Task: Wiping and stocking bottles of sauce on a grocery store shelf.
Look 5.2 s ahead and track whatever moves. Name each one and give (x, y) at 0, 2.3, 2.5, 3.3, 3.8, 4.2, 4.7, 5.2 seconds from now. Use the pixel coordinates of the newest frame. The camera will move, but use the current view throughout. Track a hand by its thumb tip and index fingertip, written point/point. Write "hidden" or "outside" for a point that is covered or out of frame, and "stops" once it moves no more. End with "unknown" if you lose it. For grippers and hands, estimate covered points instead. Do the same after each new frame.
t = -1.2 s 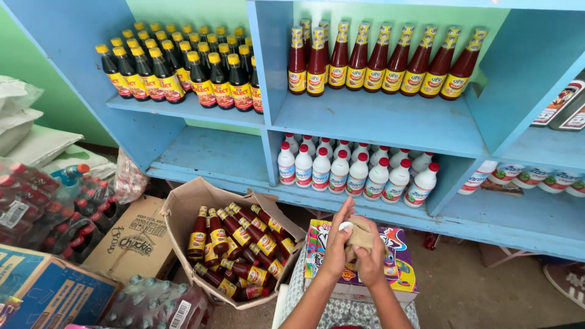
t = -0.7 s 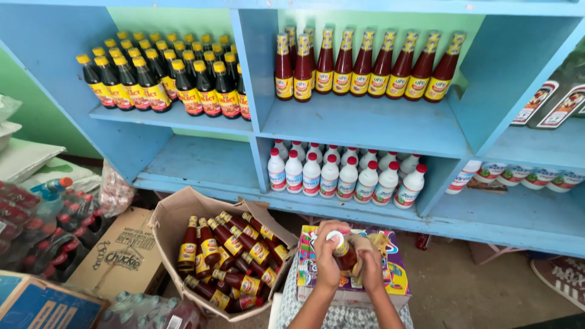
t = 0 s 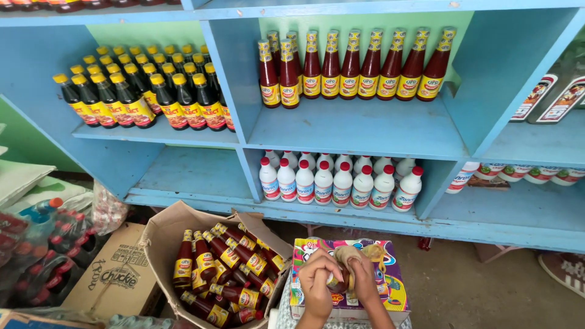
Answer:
red sauce bottle with yellow label: (334, 277) (332, 277) (334, 290) (336, 293) (338, 284) (334, 289) (341, 283) (338, 284)
tan wiping cloth: (355, 258) (351, 264) (353, 268) (356, 268) (356, 253) (364, 275) (364, 261) (364, 261)
right hand: (351, 262)/(339, 258) (333, 269)/(328, 251) (350, 276)/(326, 269) (349, 273)/(325, 269) (359, 253)/(348, 249) (347, 274)/(336, 265) (357, 261)/(350, 266) (358, 259)/(343, 261)

